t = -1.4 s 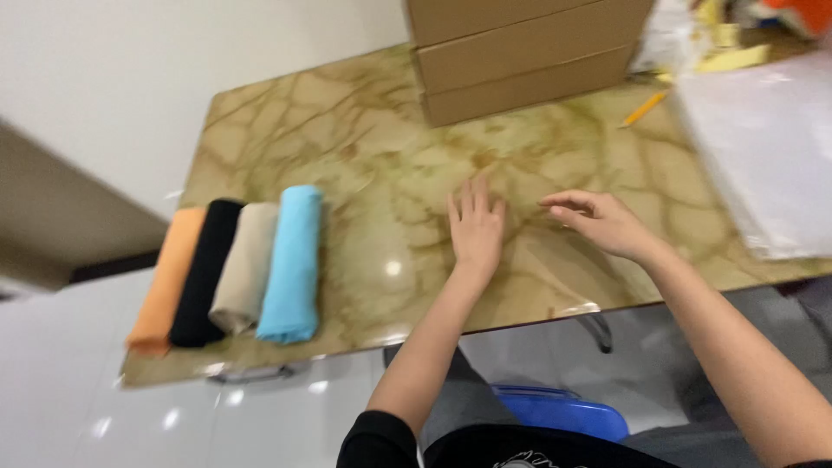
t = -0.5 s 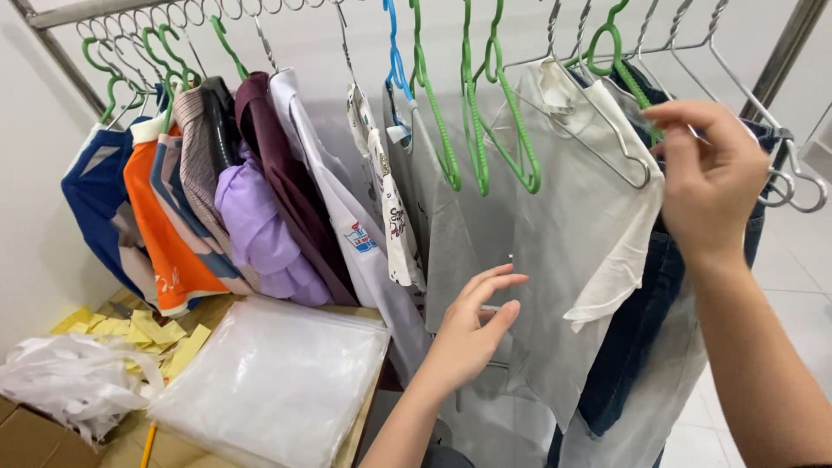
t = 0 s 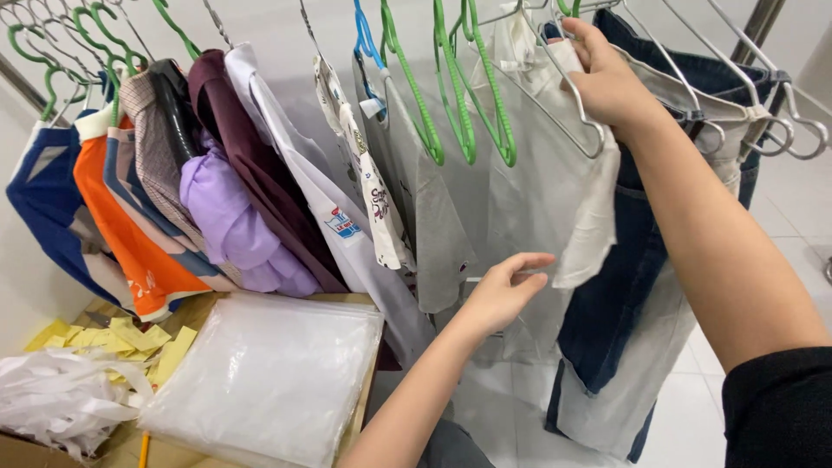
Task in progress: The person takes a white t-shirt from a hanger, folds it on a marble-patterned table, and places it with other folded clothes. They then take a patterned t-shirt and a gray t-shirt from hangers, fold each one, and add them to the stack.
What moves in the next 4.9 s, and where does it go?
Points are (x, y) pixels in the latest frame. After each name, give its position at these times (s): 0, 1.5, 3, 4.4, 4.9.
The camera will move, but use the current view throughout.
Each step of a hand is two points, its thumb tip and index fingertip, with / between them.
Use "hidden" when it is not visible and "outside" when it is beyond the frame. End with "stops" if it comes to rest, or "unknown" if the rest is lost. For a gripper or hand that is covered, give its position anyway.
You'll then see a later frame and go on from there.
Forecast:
white t-shirt: (553, 189) (543, 195) (574, 218) (574, 358) (566, 359)
left hand: (542, 276)/(555, 261) (557, 260)/(574, 264) (525, 239)/(546, 240) (489, 336)/(487, 330) (477, 325)/(472, 325)
right hand: (551, 58)/(565, 22) (574, 117)/(574, 104) (656, 163)/(643, 173) (631, 265)/(599, 259) (653, 303)/(671, 308)

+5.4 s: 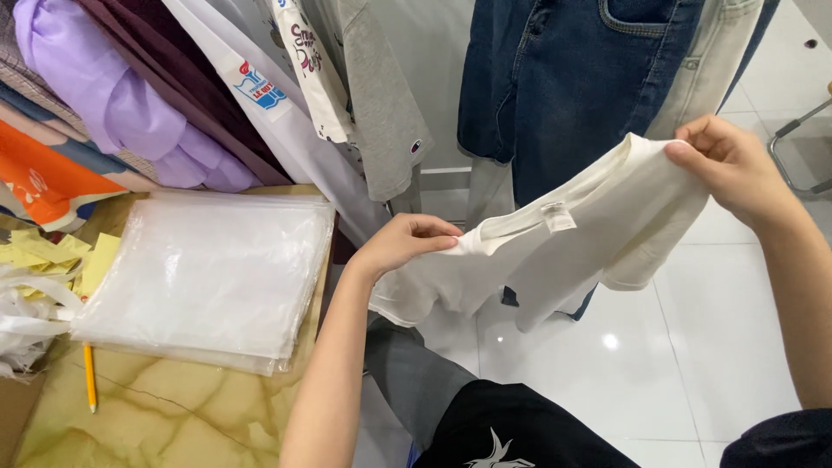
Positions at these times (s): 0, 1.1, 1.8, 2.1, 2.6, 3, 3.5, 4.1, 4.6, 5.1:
white t-shirt: (553, 247) (547, 286) (553, 256) (580, 261) (577, 251) (554, 251) (546, 258) (548, 250) (561, 216) (528, 189)
left hand: (456, 243)/(463, 237) (451, 192)/(462, 214) (459, 184)/(455, 193) (490, 204)/(472, 211) (527, 161)/(500, 193) (577, 182)/(577, 170) (588, 198)/(575, 161) (536, 186)/(543, 153) (490, 212)/(492, 199) (386, 215)/(394, 220)
right hand: (671, 144)/(676, 151) (681, 258)/(675, 244) (704, 180)/(715, 207) (729, 204)/(736, 231) (690, 166)/(690, 187) (588, 177)/(579, 205) (587, 177)/(557, 194) (536, 166)/(548, 159) (574, 107)/(594, 105) (546, 53)/(582, 55)

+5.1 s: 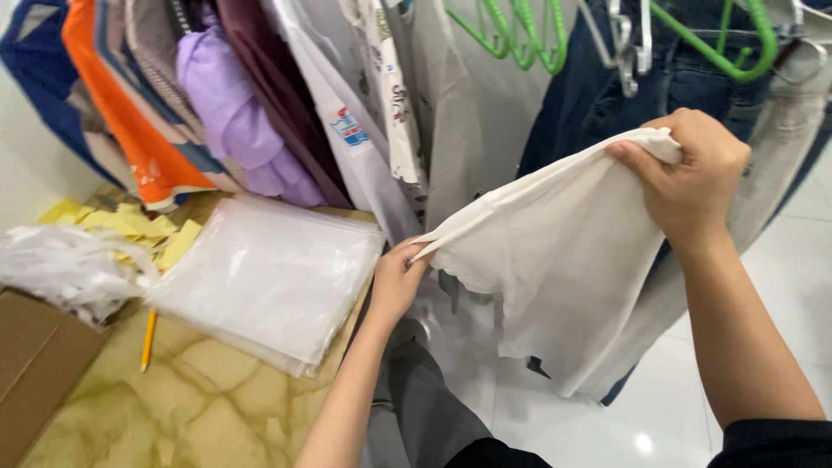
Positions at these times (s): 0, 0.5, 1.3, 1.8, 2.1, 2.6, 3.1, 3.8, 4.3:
white t-shirt: (572, 254) (402, 236) outside outside outside outside outside outside outside
left hand: (431, 252)/(438, 257) (234, 312)/(235, 296) outside outside outside outside outside outside outside
right hand: (607, 135)/(642, 141) (412, 92)/(429, 95) unknown

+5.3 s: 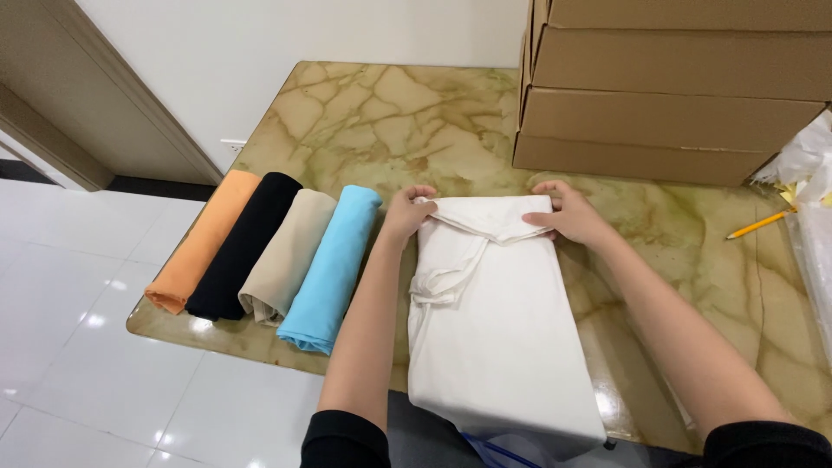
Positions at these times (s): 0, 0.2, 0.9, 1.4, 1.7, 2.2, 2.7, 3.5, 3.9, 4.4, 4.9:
white t-shirt: (491, 312) (492, 310) (498, 320) (498, 322) (498, 321) (499, 330) (494, 335) (488, 312) (478, 308) (483, 304) (523, 301)
left hand: (439, 206)/(435, 192) (435, 216)/(443, 195) (437, 242)/(433, 239) (446, 232)/(440, 224) (446, 240)/(440, 226) (439, 261)/(435, 238) (437, 270)/(432, 262) (436, 216)/(440, 201) (434, 233)/(434, 231) (440, 236)/(421, 198) (555, 299)/(555, 267)
right hand: (525, 221)/(535, 192) (517, 229)/(526, 194) (550, 239)/(538, 232) (512, 209)/(528, 212) (508, 231)/(505, 214) (518, 259)/(519, 240) (527, 273)/(530, 255) (528, 213)/(531, 202) (535, 217)/(532, 209) (529, 244)/(539, 221) (515, 216)/(524, 191)

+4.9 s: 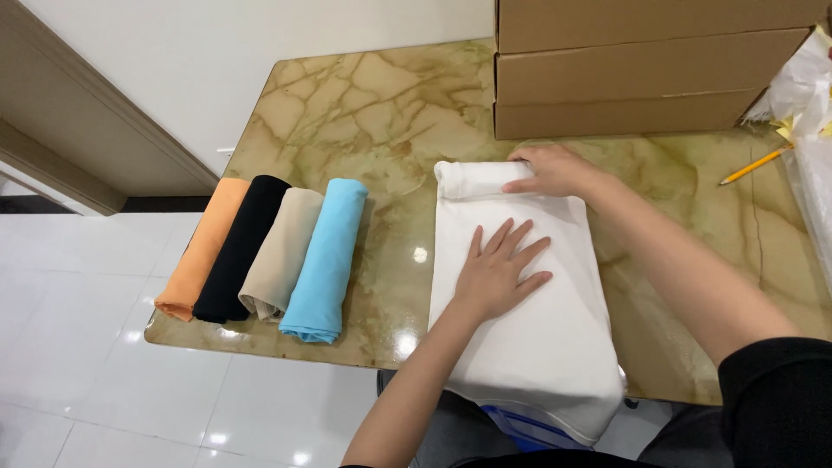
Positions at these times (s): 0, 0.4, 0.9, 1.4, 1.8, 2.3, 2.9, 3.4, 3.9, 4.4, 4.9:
white t-shirt: (520, 279) (525, 283) (514, 287) (508, 290) (506, 293) (516, 294) (509, 288) (522, 278) (510, 271) (499, 288) (500, 291)
left hand: (550, 275)/(549, 241) (558, 267)/(552, 242) (460, 208)/(434, 186) (454, 210)/(436, 189) (453, 214)/(434, 195) (458, 197)/(430, 194) (448, 210)/(442, 201) (455, 224)/(432, 192) (441, 228)/(428, 193) (459, 246)/(444, 218) (439, 277)/(413, 235)
right hand: (503, 192)/(511, 165) (478, 188)/(499, 163) (495, 231)/(490, 187) (529, 202)/(533, 204) (524, 243)/(528, 226) (540, 191)/(537, 174) (541, 212)/(555, 202) (547, 221)/(551, 199) (536, 216)/(543, 187) (544, 271)/(545, 236) (551, 285)/(554, 252)

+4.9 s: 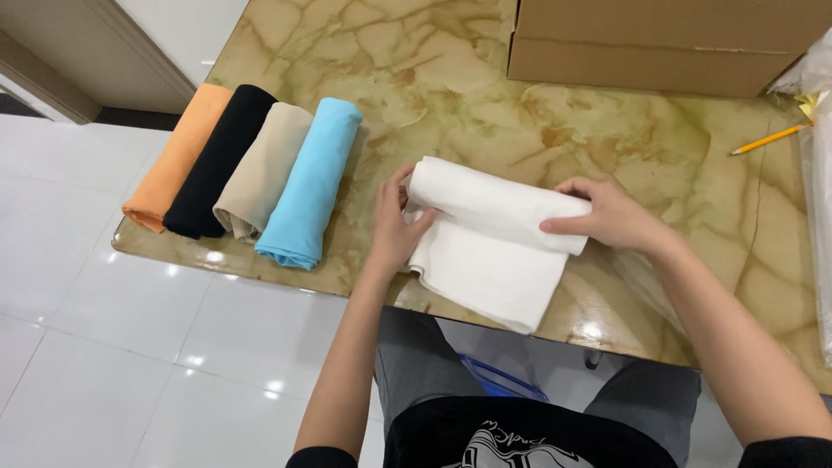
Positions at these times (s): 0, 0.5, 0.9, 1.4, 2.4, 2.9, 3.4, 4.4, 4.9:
white t-shirt: (491, 234) (532, 208) (516, 198) (513, 189) (519, 248) (386, 229) (96, 133) (199, 173) hidden
left hand: (432, 213)/(409, 166) (466, 214)/(444, 214) (568, 296)/(567, 257) (593, 285)/(581, 252) (481, 252)/(472, 222) (366, 255)/(325, 218) (145, 182)/(79, 193) (499, 148)/(456, 73) outside
right hand: (545, 233)/(552, 201) (524, 204)/(522, 153) (464, 183)/(479, 145) (462, 179)/(478, 145) (557, 252)/(572, 235) (469, 199)/(477, 147) (221, 55)/(223, 45) (685, 132)/(680, 104) unknown

